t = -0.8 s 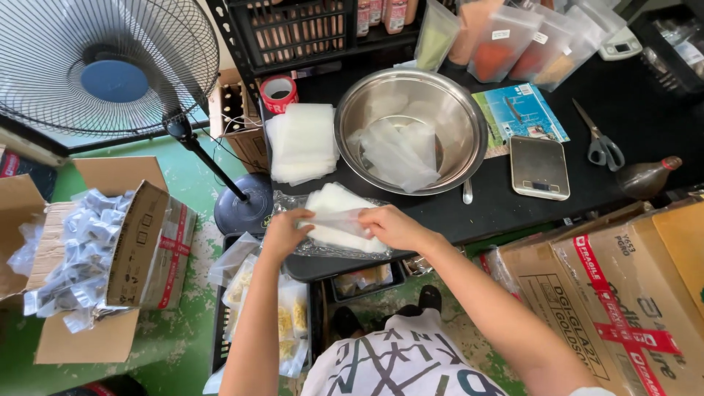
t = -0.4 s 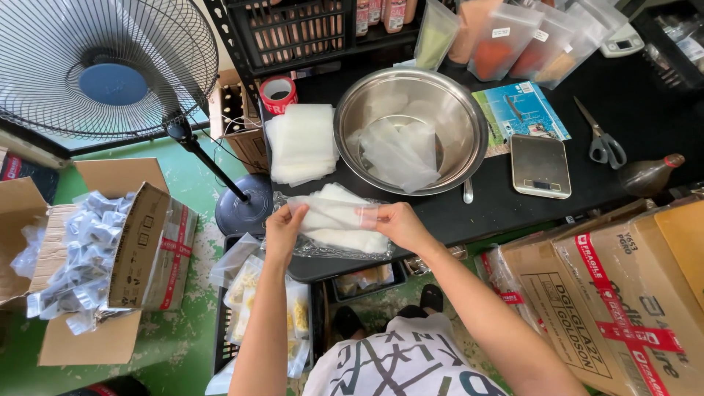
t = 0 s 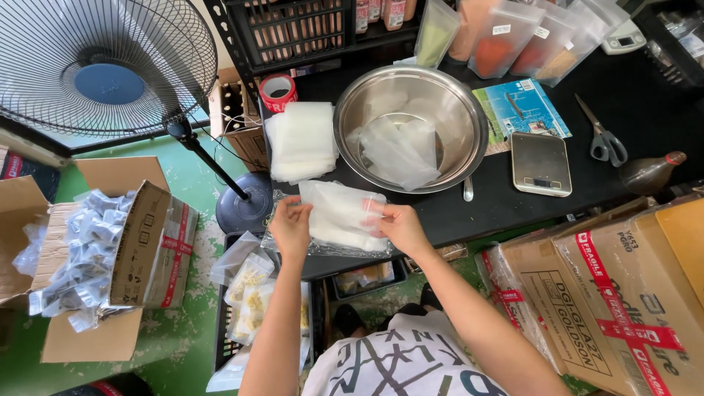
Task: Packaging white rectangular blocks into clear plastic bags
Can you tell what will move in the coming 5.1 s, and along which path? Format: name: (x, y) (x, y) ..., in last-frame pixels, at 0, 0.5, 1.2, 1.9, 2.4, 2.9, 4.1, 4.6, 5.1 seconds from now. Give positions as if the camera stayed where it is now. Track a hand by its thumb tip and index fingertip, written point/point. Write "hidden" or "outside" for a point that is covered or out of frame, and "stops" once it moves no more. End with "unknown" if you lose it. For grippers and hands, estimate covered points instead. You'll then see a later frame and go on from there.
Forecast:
clear plastic bag: (341, 206) (350, 205) (360, 197) (391, 202) (392, 194) (399, 142) stops
clear plastic bag: hidden hidden hidden (336, 208) (336, 208) (336, 208) (338, 191) (337, 197) (351, 218)
left hand: (310, 208)/(301, 201) (312, 202)/(311, 205) (317, 195)/(323, 201) (388, 220)/(395, 186) (390, 211)/(367, 169) (384, 245)/(368, 224) (357, 217)/(361, 215) (344, 208)/(341, 207) (328, 227)/(324, 218)
right hand: (366, 220)/(363, 204) (372, 215)/(375, 198) (391, 210)/(393, 198) (398, 204)/(398, 195) (401, 199)/(404, 189) (397, 209)/(396, 206) (364, 213)/(358, 218) (355, 212)/(355, 208) (365, 230)/(373, 228)

